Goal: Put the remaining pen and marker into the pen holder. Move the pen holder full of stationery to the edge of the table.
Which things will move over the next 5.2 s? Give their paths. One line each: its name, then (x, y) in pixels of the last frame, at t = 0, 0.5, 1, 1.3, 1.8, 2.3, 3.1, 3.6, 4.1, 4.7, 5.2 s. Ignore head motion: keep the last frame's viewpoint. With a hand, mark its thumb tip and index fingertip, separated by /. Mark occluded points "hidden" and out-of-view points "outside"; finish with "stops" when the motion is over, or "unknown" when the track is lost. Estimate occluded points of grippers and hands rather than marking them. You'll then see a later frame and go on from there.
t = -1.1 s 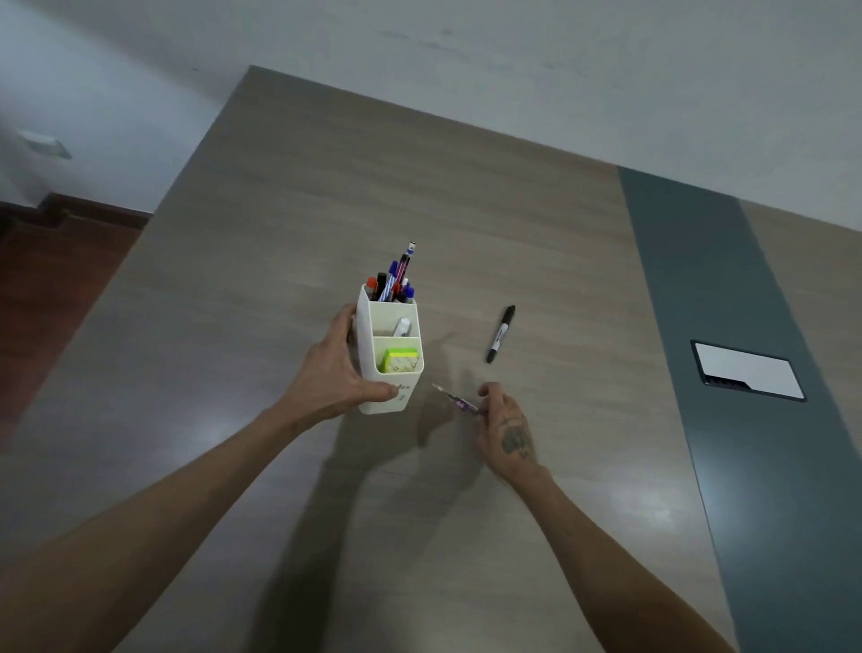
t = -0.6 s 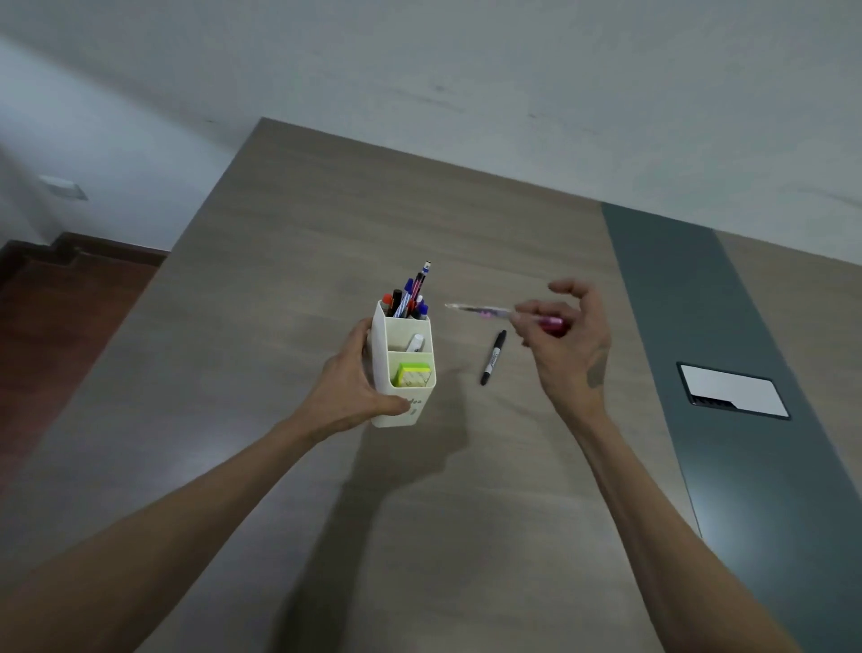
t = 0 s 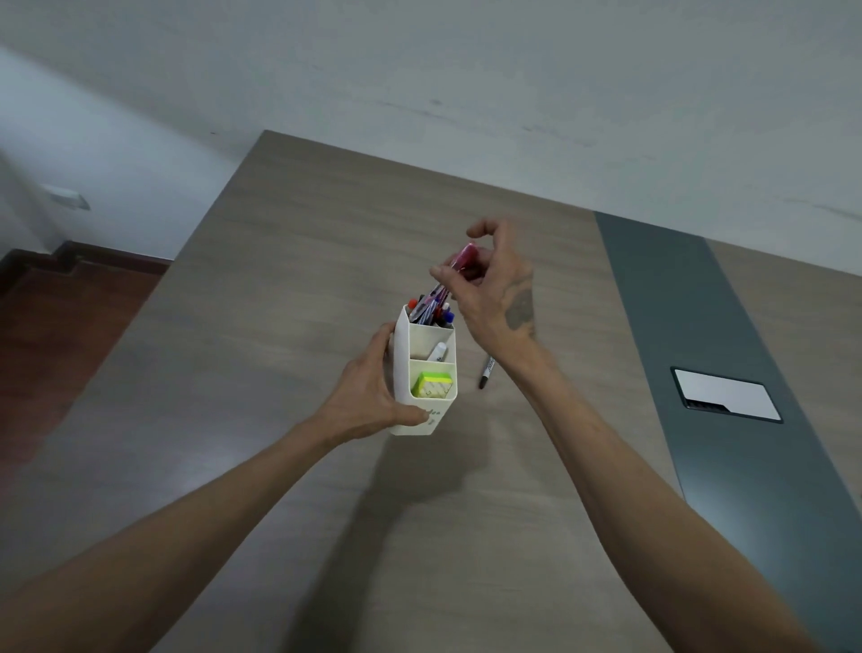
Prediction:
white pen holder with stationery: (426, 374) (426, 370) (444, 370) (447, 364) (447, 365) (426, 364) (410, 361) (429, 351) (432, 349) (428, 358) (418, 442)
pink and clear pen: (446, 280) (426, 301) (435, 302) (431, 298) (427, 301) (410, 303) (393, 298) (411, 281) (413, 276) (410, 282) (407, 376)
black and white marker: (489, 366) (489, 366) (489, 366) (489, 366) (489, 366) (489, 362) (501, 314) (464, 240) (443, 262) (435, 286) (430, 379)
left hand: (430, 416)/(410, 327) (437, 412)/(410, 324) (455, 407)/(433, 321) (455, 404)/(433, 322) (453, 403)/(434, 325) (433, 402)/(419, 330) (419, 399)/(399, 322) (434, 390)/(413, 304) (436, 395)/(420, 297) (429, 404)/(415, 306) (412, 492)/(411, 392)
right hand: (439, 263)/(468, 238) (486, 260)/(482, 253) (447, 302)/(430, 271) (494, 281)/(504, 252) (481, 299)/(460, 250) (477, 413)/(479, 408) (520, 321)/(518, 310) (479, 220)/(498, 196) (444, 243)/(452, 234) (467, 404)/(470, 319) (430, 505)/(423, 408)

